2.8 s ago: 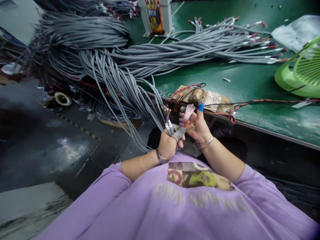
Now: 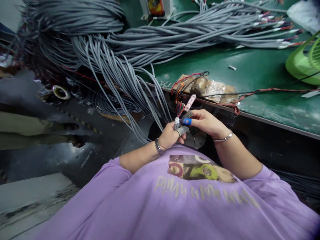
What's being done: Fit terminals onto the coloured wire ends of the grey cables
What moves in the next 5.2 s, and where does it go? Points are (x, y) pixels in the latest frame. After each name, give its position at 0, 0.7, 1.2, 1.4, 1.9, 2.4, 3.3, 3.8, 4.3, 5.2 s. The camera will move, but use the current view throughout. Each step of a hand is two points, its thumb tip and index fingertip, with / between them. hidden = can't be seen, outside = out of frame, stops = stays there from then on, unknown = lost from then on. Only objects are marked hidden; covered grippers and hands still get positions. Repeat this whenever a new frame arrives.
bunch of grey cables with coloured wire ends: (177, 123) (173, 123) (167, 119) (166, 119) (171, 116) (174, 113) (170, 114) (170, 115) (166, 113) (176, 123)
left hand: (192, 127)/(184, 132) (189, 125)/(184, 132) (184, 118)/(180, 124) (183, 118)/(179, 123) (189, 121)/(184, 126) (189, 117)/(185, 123) (190, 115)/(183, 122) (188, 117)/(182, 123) (186, 113)/(181, 120) (191, 125)/(185, 133)
right hand: (185, 120)/(185, 123) (182, 120)/(185, 122) (184, 119)/(188, 121) (184, 120)/(188, 121) (201, 95)/(187, 107) (198, 90)/(186, 101) (200, 91)/(187, 102) (203, 91)/(187, 103) (197, 92)/(188, 101) (186, 122)/(188, 123)

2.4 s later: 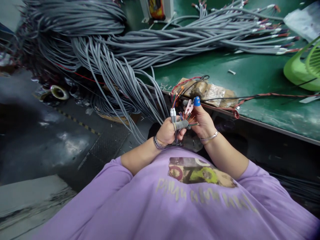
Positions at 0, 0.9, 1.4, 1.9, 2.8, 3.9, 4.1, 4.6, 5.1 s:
bunch of grey cables with coloured wire ends: (174, 116) (170, 117) (170, 118) (166, 116) (175, 126) (168, 122) (167, 121) (168, 121) (173, 117)
left hand: (189, 120)/(185, 126) (190, 119)/(182, 125) (188, 121)/(182, 126) (186, 117)/(181, 123) (191, 129)/(184, 136) (186, 122)/(180, 129) (184, 121)/(179, 127) (186, 123)/(181, 128) (189, 120)/(184, 126)
right hand: (198, 93)/(186, 104) (200, 94)/(187, 105) (203, 94)/(187, 106) (197, 95)/(188, 104) (186, 126)/(188, 126) (185, 121)/(189, 125) (186, 123)/(189, 125) (203, 103)/(193, 114) (199, 93)/(186, 104)

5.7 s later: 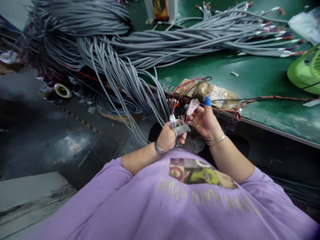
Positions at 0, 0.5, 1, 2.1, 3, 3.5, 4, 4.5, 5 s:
left hand: (190, 125)/(184, 131) (190, 121)/(186, 126) (193, 121)/(187, 126) (189, 119)/(183, 125) (189, 122)/(184, 127) (190, 120)/(185, 125) (190, 121)/(184, 125) (187, 123)/(182, 127) (188, 118)/(184, 125)
right hand: (204, 95)/(190, 108) (200, 97)/(188, 106) (199, 95)/(189, 106) (201, 95)/(187, 105) (201, 95)/(190, 105) (202, 97)/(189, 106) (199, 94)/(190, 104) (199, 99)/(188, 105) (199, 96)/(188, 105)

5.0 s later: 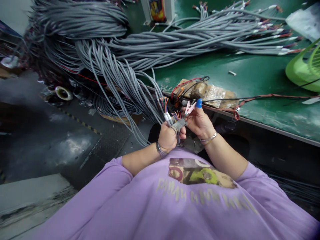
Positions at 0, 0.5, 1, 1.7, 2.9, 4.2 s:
bunch of grey cables with coloured wire ends: (168, 119) (166, 122) (166, 122) (165, 123) (175, 127) (184, 130)
left hand: (186, 119)/(182, 125) (183, 120)/(180, 126) (183, 121)/(180, 128) (183, 123)/(182, 122) (190, 134)/(190, 131) (195, 139)/(195, 132)
right hand: (197, 96)/(186, 105) (200, 101)/(189, 110) (184, 120)/(188, 122) (198, 97)/(187, 107) (212, 121)/(209, 125) (210, 137)/(208, 137)

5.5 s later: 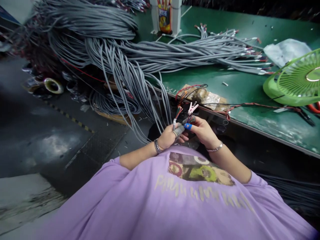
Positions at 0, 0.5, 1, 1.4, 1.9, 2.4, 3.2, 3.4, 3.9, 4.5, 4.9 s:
bunch of grey cables with coloured wire ends: (174, 125) (177, 123) (171, 121) (171, 121) (173, 122) (178, 124) (176, 122) (177, 116) stops
left hand: (187, 126)/(185, 131) (193, 128)/(185, 134) (186, 121)/(181, 128) (186, 122)/(180, 129) (188, 123)/(182, 130) (192, 128)/(184, 135) (189, 127)/(182, 132) (192, 122)/(186, 127) (190, 120)/(185, 123) (192, 122)/(186, 127) (190, 119)/(184, 124)
right hand: (185, 125)/(185, 123) (186, 125)/(186, 124) (186, 123)/(188, 125) (188, 121)/(187, 122) (185, 122)/(187, 123) (190, 122)/(188, 120) (201, 114)/(191, 120) (206, 102)/(192, 114) (202, 98)/(188, 107) (204, 98)/(189, 110) (201, 99)/(188, 108)

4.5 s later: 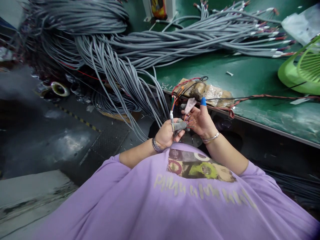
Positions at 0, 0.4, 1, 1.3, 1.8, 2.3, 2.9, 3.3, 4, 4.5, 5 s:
bunch of grey cables with coloured wire ends: (171, 117) (171, 116) (171, 115) (170, 117) (170, 116) (171, 115) (168, 118) (169, 117) (170, 118) (172, 123) (179, 127)
left hand: (187, 123)/(182, 127) (185, 119)/(181, 124) (185, 118)/(181, 123) (188, 122)/(181, 128) (185, 117)/(180, 123) (186, 118)/(179, 124) (185, 121)/(178, 127) (185, 118)/(180, 123) (186, 119)/(180, 125) (186, 125)/(180, 133) (193, 131)/(184, 137)
right hand: (202, 94)/(186, 107) (198, 95)/(185, 106) (199, 94)/(185, 104) (198, 96)/(186, 105) (198, 93)/(186, 103) (198, 93)/(188, 103) (199, 95)/(186, 105) (199, 96)/(186, 106) (200, 95)/(186, 105) (189, 120)/(189, 121) (186, 123)/(185, 124)

